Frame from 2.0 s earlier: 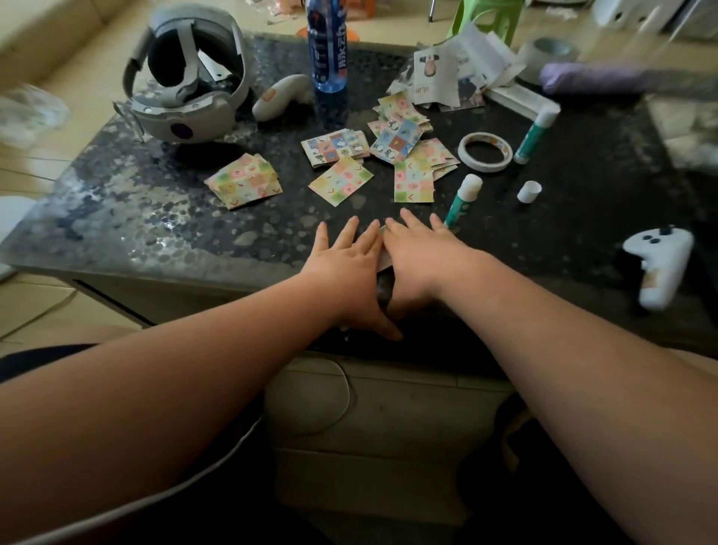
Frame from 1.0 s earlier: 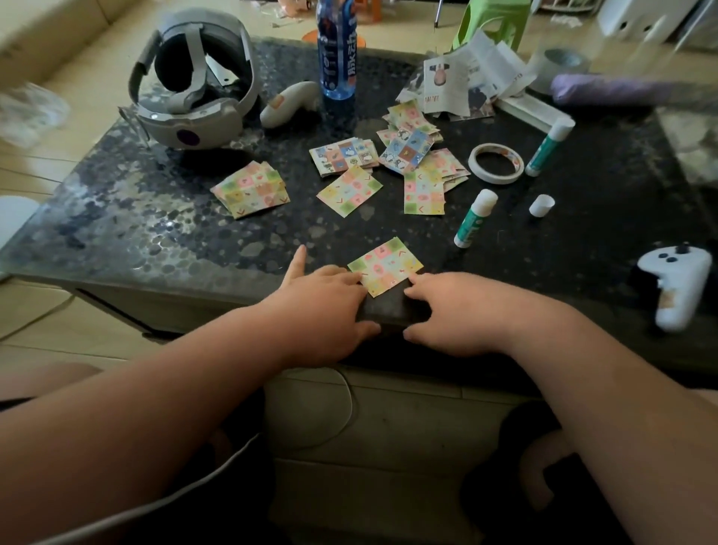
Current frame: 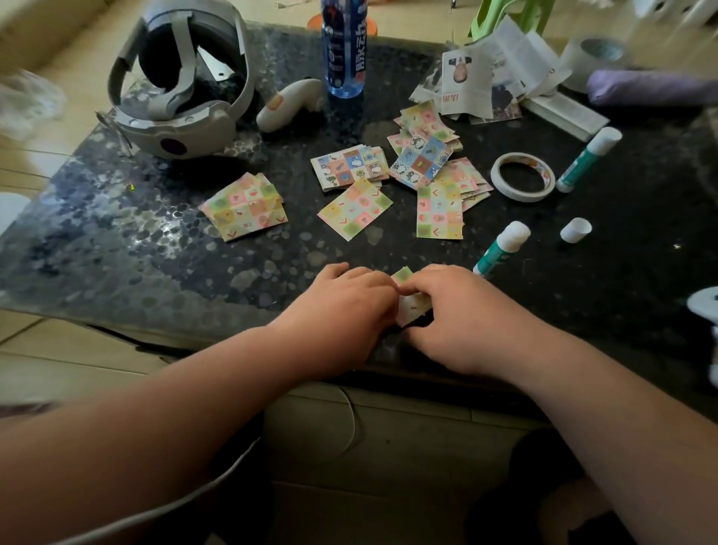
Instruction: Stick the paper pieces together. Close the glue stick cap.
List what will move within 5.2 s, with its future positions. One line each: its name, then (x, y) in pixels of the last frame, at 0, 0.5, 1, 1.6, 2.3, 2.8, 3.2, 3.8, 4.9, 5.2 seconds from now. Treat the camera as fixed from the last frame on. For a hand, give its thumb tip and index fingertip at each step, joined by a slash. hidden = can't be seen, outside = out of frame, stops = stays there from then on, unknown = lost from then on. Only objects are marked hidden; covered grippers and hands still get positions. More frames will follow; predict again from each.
pastel patterned paper card: (408, 298) (402, 254) (395, 247) (396, 232) (389, 282) (363, 244) (446, 197) stops
green and white glue stick: (499, 251) (499, 251) (499, 251) (499, 251) (499, 251) (499, 251) (499, 251) (499, 251) (541, 208) (543, 180)
left hand: (392, 311)/(395, 309) (382, 247)/(392, 242) (365, 261)/(380, 256) (367, 263)/(356, 270) (363, 249)/(369, 242) (330, 175)/(335, 198) (348, 182)/(340, 226) (405, 250)/(410, 216) (537, 191)/(535, 204) (532, 169)/(530, 181)
right hand: (394, 327)/(384, 296) (402, 254)/(400, 272) (414, 260)/(425, 300) (427, 244)/(429, 271) (427, 251)/(414, 239) (387, 259)/(392, 269) (401, 219)/(395, 227) (453, 250)/(462, 174) (585, 195)/(546, 232) (575, 184)/(568, 194)

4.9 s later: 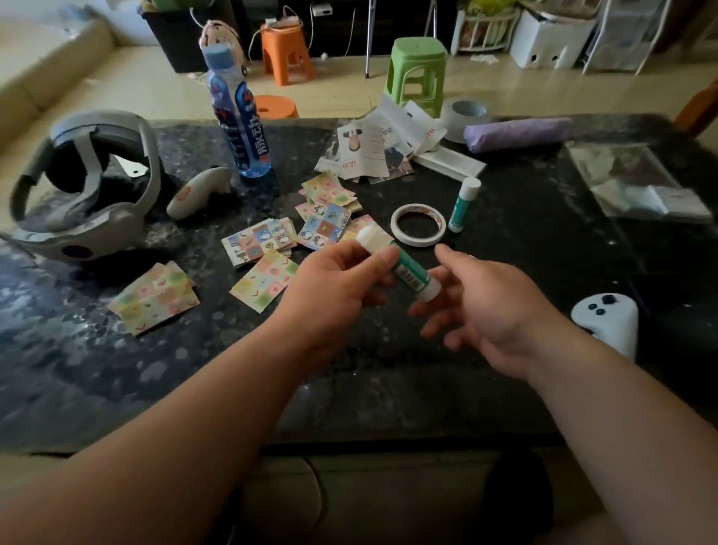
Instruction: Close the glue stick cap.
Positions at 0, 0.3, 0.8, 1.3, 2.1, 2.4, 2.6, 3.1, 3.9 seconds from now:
green and white glue stick: (401, 264) (386, 244) (378, 243) (371, 248) (370, 250) (364, 238) (359, 247) (360, 336) (350, 310)
white glue stick cap: hidden hidden hidden hidden hidden hidden hidden (466, 264) (396, 272)
left hand: (391, 251)/(396, 261) (376, 237)/(380, 245) (370, 223)/(380, 225) (368, 215)/(367, 223) (351, 213)/(344, 227) (333, 215)/(350, 217) (329, 217)/(343, 220) (390, 287)/(385, 296) (382, 312)/(392, 299)
right hand: (436, 247)/(416, 282) (418, 242)/(401, 256) (414, 245)/(404, 258) (392, 263)/(393, 261) (383, 283)/(396, 260) (391, 261)/(388, 256) (386, 270)/(379, 271) (463, 264)/(474, 249) (390, 256)/(395, 249)

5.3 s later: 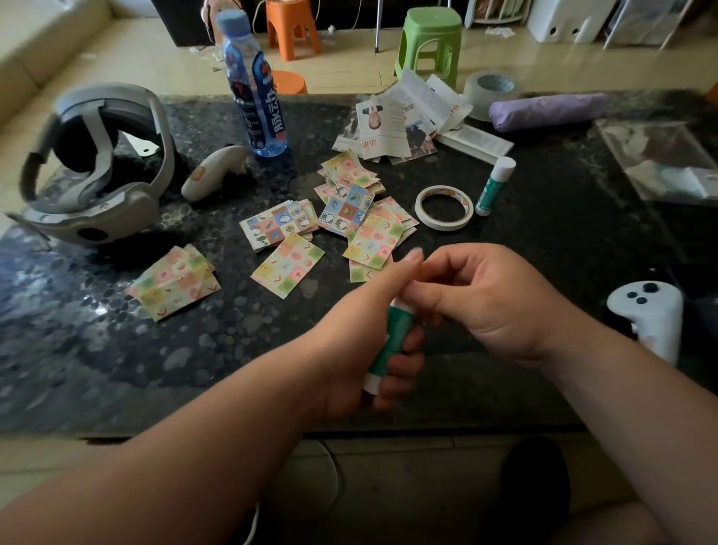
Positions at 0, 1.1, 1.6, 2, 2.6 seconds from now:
green and white glue stick: (389, 343) (407, 325) (475, 253) (509, 243) (506, 244)
white glue stick cap: hidden (419, 277) (491, 218) (522, 225) (518, 224)
left hand: (424, 258)/(411, 345) (440, 267)/(413, 327) (379, 227)/(416, 269) (392, 259)/(402, 284) (394, 245)/(401, 274)
right hand: (406, 294)/(404, 288) (406, 288)/(420, 278) (468, 236)/(482, 204) (507, 234)/(513, 210) (509, 232)/(543, 173)

